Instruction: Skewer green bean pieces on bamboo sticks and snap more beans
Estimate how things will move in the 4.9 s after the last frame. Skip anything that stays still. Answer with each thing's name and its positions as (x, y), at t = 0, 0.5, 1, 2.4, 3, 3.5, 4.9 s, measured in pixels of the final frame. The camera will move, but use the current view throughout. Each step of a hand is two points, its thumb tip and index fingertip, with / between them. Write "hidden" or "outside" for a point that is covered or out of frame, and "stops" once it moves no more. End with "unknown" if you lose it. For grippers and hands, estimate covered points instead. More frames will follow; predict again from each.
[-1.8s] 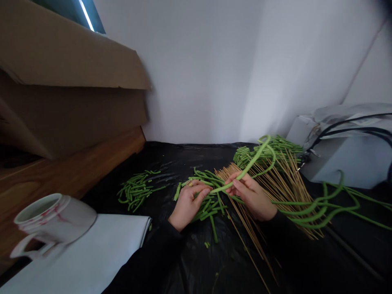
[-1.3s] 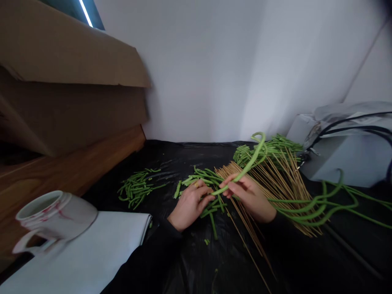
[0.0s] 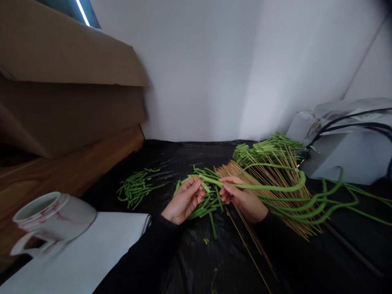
long green bean: (276, 189) (275, 189) (284, 180) (274, 200) (273, 217) (274, 205) (269, 183)
left hand: (202, 182)/(201, 184) (205, 183)/(203, 186) (197, 177)/(195, 177) (216, 192)/(214, 192) (214, 194)/(211, 196) (213, 192)/(211, 195) (211, 188)/(210, 188)
right hand: (225, 185)/(220, 182) (225, 184)/(221, 182) (244, 169)/(242, 169) (217, 194)/(216, 195) (215, 196)/(214, 198) (215, 193)/(216, 203) (242, 170)/(233, 178)

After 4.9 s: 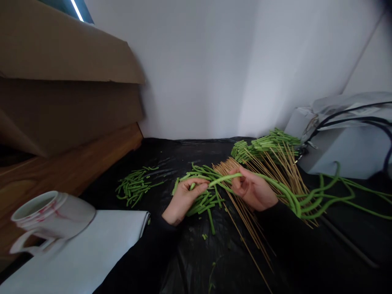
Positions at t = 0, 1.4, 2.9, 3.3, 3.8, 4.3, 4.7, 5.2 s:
long green bean: (266, 178) (259, 173) (266, 177) (272, 173) (262, 162) (272, 161) (273, 162) (250, 168)
handful of snapped bean pieces: hidden hidden hidden hidden (203, 198) (179, 183) (194, 187) (206, 203)
left hand: (209, 185)/(208, 185) (215, 195)/(219, 202) (210, 186)/(208, 187) (217, 198)/(217, 200) (208, 183)/(210, 190) (180, 167)/(184, 175) (209, 187)/(207, 190) (219, 207)/(218, 210)
right hand: (240, 167)/(231, 174) (221, 194)/(223, 195) (224, 180)/(223, 178) (225, 177)/(231, 184) (227, 174)/(235, 191) (229, 171)/(239, 189) (227, 173)/(236, 189) (232, 208)/(239, 216)

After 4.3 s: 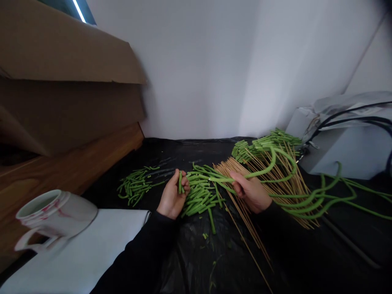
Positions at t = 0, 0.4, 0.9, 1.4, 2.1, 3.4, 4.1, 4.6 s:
long green bean: (273, 161) (274, 162) (251, 168) (251, 166) (256, 163) (253, 167) (217, 170) (212, 178)
handful of snapped bean pieces: (180, 182) (195, 187) (207, 203) (202, 195) (205, 194) (199, 191) (199, 193) (201, 194)
left hand: (181, 166)/(185, 175) (209, 187)/(208, 190) (220, 206)/(218, 209) (218, 195)/(216, 206) (221, 197)/(215, 202) (214, 193)/(215, 199) (216, 193)/(212, 198) (217, 195)/(211, 201)
right hand: (229, 171)/(239, 189) (228, 173)/(236, 189) (232, 208)/(239, 215) (220, 195)/(229, 208) (228, 179)/(233, 186) (220, 193)/(226, 197) (212, 215)/(214, 217) (218, 198)/(222, 201)

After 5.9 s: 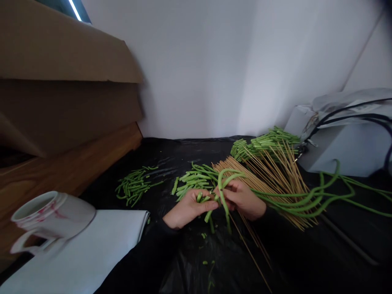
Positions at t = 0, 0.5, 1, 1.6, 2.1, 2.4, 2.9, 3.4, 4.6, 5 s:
long green bean: (222, 176) (228, 170) (218, 174) (216, 179) (214, 180) (197, 173) (195, 176) (194, 176) (191, 175) (221, 142)
handful of snapped bean pieces: (202, 199) (198, 190) (190, 185) (190, 199) (198, 202) (192, 201) (194, 209) (195, 208) (197, 192) (193, 192)
left hand: (221, 205)/(215, 208) (213, 189)/(209, 194) (202, 180)/(199, 189) (201, 183)/(196, 192) (216, 199)/(220, 207) (209, 189)/(211, 194) (211, 191)/(212, 197) (211, 190)/(213, 194) (212, 193)/(208, 196) (210, 195)/(206, 190)
right hand: (214, 189)/(218, 193) (225, 178)/(227, 182) (214, 193)/(212, 189) (229, 182)/(228, 188) (219, 188)/(219, 189) (214, 193)/(212, 199) (214, 204)/(216, 207) (210, 207)/(210, 211) (213, 232)/(213, 226) (258, 156)/(248, 162)

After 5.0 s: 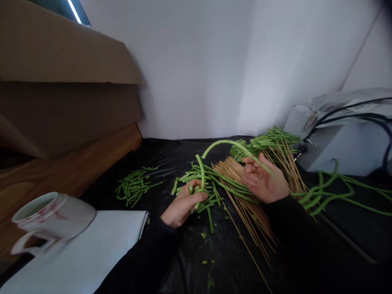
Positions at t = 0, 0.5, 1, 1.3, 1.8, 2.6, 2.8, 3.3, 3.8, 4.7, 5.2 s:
long green bean: (220, 142) (222, 173) (225, 177) (227, 177) (231, 179) (232, 186) (227, 184) (215, 178) (211, 177) (210, 177) (207, 179)
handful of snapped bean pieces: (193, 192) (203, 200) (199, 200) (202, 201) (196, 190) (185, 190) (195, 200) (196, 201) (195, 201) (195, 199) (196, 197)
left hand: (209, 195)/(205, 190) (220, 208)/(214, 202) (218, 200)/(217, 206) (220, 206)/(216, 206) (207, 184)/(203, 193) (187, 174)/(190, 179) (211, 191)/(208, 198) (214, 194)/(211, 199) (212, 194)/(209, 195) (213, 194)/(209, 195) (214, 196)/(210, 200)
right hand: (257, 156)/(247, 162) (216, 186)/(217, 194) (215, 189)/(218, 196) (217, 185)/(220, 190) (220, 182)/(218, 183) (228, 176)/(230, 185) (217, 189)/(219, 195) (212, 193)/(216, 199) (206, 208)/(211, 212) (206, 208)/(207, 213) (216, 202)/(220, 210)

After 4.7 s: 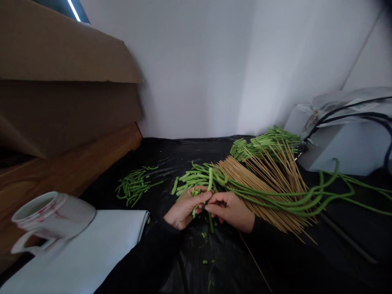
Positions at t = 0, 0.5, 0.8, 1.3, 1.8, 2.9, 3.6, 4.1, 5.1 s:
long green bean: (211, 176) (207, 178) (209, 182) (213, 183) (222, 192) (214, 190) (211, 189) (222, 185) (222, 196)
handful of snapped bean pieces: (195, 198) (196, 196) (198, 198) (200, 201) (204, 204) (179, 188) (190, 188) (197, 191) (197, 191)
left hand: (213, 193)/(209, 194) (215, 195)/(210, 200) (217, 201)/(210, 205) (219, 206)/(215, 206) (222, 211)/(224, 212) (184, 172)/(184, 177) (205, 185)/(204, 185) (214, 190)/(211, 189) (211, 189)/(209, 188)
right hand: (206, 208)/(207, 212) (216, 201)/(220, 209) (219, 197)/(221, 205) (248, 168)/(246, 167) (216, 193)/(216, 199) (215, 194)/(218, 198) (213, 196)/(211, 192) (221, 189)/(219, 188) (220, 195)/(223, 205)

